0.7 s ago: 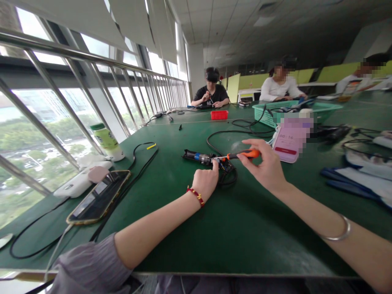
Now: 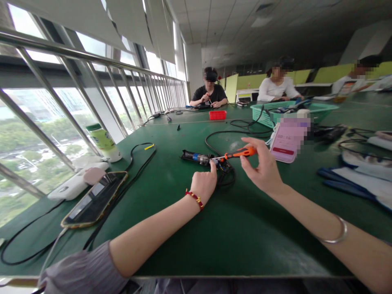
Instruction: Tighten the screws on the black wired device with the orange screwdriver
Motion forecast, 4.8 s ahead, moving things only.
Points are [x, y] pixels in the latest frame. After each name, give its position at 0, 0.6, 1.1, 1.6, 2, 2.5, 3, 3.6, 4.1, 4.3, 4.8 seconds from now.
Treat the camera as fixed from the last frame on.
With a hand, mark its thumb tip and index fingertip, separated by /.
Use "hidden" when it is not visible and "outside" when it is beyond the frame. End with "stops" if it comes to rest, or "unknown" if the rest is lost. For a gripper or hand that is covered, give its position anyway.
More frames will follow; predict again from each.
orange and black screwdriver: [236, 154] [236, 154] [235, 156] [235, 158] [235, 158] [237, 162] [236, 160] [234, 157] [236, 162] [234, 157] [234, 158]
right hand: [242, 157]/[241, 142] [241, 158]/[241, 142] [240, 161]/[237, 145] [236, 161]/[235, 149] [237, 161]/[235, 150] [235, 162]/[234, 155] [235, 162]/[234, 152] [237, 162]/[235, 147] [234, 163]/[232, 154] [237, 162]/[234, 148] [237, 162]/[234, 149]

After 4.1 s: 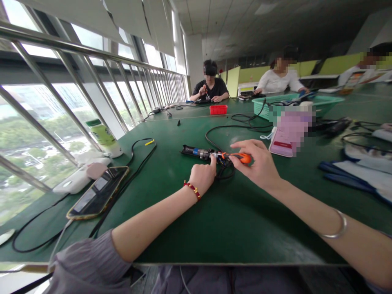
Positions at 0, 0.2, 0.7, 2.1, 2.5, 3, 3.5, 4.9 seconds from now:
right hand: [232, 157]/[231, 148] [235, 156]/[233, 141] [236, 155]/[232, 142] [235, 156]/[232, 145] [236, 155]/[234, 144] stops

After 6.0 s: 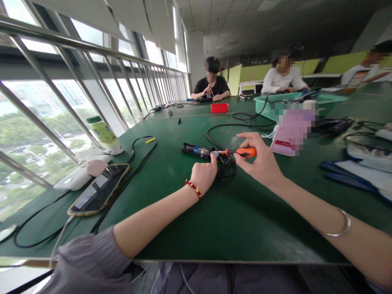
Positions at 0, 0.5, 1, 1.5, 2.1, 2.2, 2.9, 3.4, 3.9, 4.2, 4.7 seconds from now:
right hand: [236, 155]/[237, 138] [235, 155]/[236, 140] [233, 154]/[234, 146] [234, 152]/[240, 137] [235, 153]/[239, 136] [236, 151]/[239, 138] [244, 151]/[246, 148] [243, 151]/[245, 149] [242, 151]/[242, 140] [242, 149]/[242, 142] [242, 151]/[242, 138]

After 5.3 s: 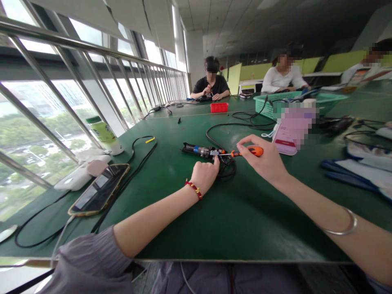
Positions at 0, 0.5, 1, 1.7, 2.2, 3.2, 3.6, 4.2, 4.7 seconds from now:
right hand: [239, 149]/[239, 146] [239, 150]/[240, 142] [238, 151]/[241, 137] [240, 151]/[239, 143] [239, 151]/[241, 137] [238, 150]/[240, 145] [237, 151]/[240, 141] [236, 155]/[235, 147] [237, 153]/[237, 139]

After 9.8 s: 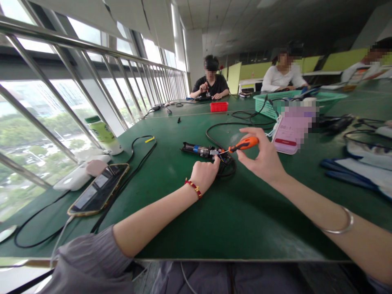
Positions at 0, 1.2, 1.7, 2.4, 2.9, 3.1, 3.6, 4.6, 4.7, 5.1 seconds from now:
orange and black screwdriver: [239, 146] [240, 147] [241, 149] [243, 152] [241, 153] [242, 153] [242, 154] [242, 153] [240, 147] [240, 149]
right hand: [239, 151]/[239, 136] [238, 150]/[239, 140] [238, 152]/[239, 136] [236, 151]/[237, 146] [237, 151]/[236, 144] [237, 152]/[240, 135] [235, 152]/[239, 137] [237, 151]/[238, 143] [238, 152]/[239, 137] [237, 152]/[237, 143]

